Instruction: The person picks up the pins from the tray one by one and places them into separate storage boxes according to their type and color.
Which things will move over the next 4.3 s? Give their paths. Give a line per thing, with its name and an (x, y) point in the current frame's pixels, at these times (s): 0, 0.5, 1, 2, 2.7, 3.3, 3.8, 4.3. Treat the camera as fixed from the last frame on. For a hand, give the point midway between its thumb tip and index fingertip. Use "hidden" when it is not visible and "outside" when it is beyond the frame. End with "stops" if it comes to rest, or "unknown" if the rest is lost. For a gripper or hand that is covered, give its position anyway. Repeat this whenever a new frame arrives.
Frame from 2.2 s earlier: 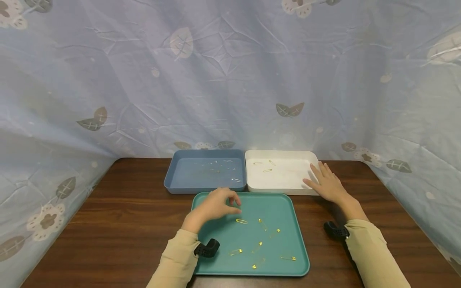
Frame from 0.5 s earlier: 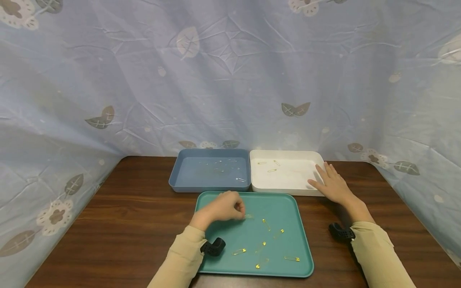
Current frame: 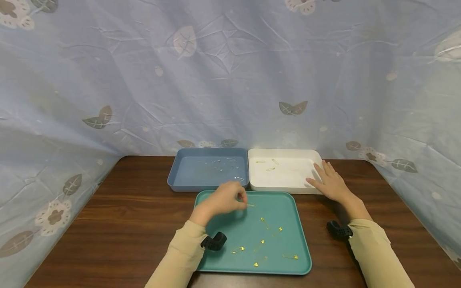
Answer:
gold safety pin: (249, 206) (256, 189) (259, 174) hidden hidden hidden (260, 167) (260, 167)
left hand: (245, 206) (251, 190) (255, 174) (259, 157) (256, 157) (260, 156) (257, 157) (251, 164)

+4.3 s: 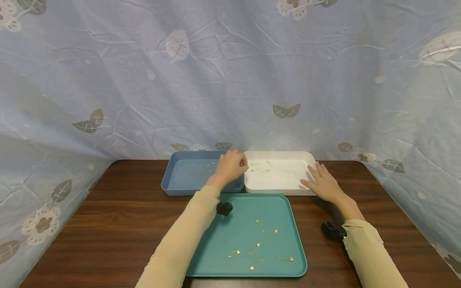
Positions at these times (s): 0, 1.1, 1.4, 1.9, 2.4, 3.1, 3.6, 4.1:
left hand: (246, 167) (238, 193) (236, 203) (232, 226) (231, 244) (229, 253) stops

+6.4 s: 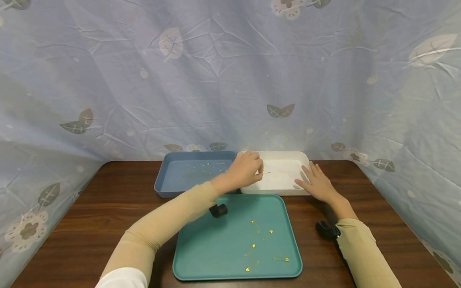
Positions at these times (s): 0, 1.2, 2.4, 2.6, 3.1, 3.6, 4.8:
left hand: (259, 173) (268, 152) (276, 152) (275, 153) (271, 157) (266, 167) (258, 205)

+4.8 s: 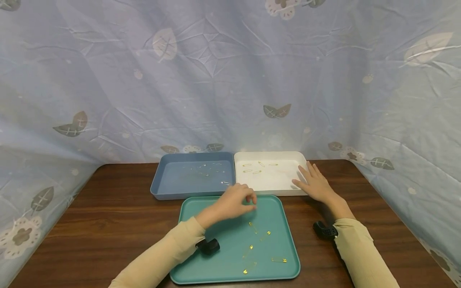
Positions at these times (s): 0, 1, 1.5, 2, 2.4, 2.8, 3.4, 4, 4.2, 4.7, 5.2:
gold safety pin: (254, 228) (253, 228) (253, 228) (254, 226) (254, 220) (253, 210) (254, 190) hidden hidden hidden hidden
left hand: (255, 206) (249, 225) (248, 226) (248, 224) (248, 218) (246, 207) (249, 187) (259, 172) (263, 166) (272, 157) (273, 156)

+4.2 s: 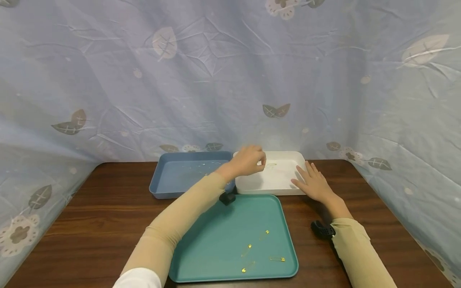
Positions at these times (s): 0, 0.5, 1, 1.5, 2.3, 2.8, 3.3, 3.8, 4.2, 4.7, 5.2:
left hand: (262, 166) (271, 156) (272, 156) (272, 158) (271, 159) (269, 163) (267, 172) (262, 184) (257, 196) (250, 209) (246, 224)

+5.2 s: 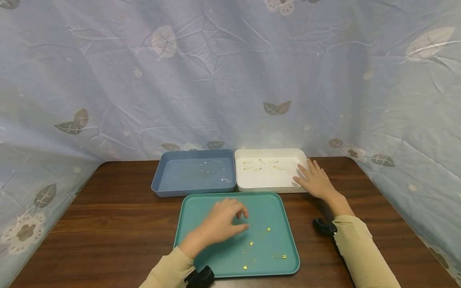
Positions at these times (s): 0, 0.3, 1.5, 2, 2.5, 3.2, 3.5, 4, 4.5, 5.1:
gold safety pin: (248, 247) (248, 247) (252, 251) (251, 248) (247, 234) (246, 210) (250, 203) (255, 191) (257, 175) hidden
left hand: (247, 222) (247, 233) (244, 250) (244, 248) (239, 234) (239, 210) (241, 201) (248, 189) (251, 173) (265, 158)

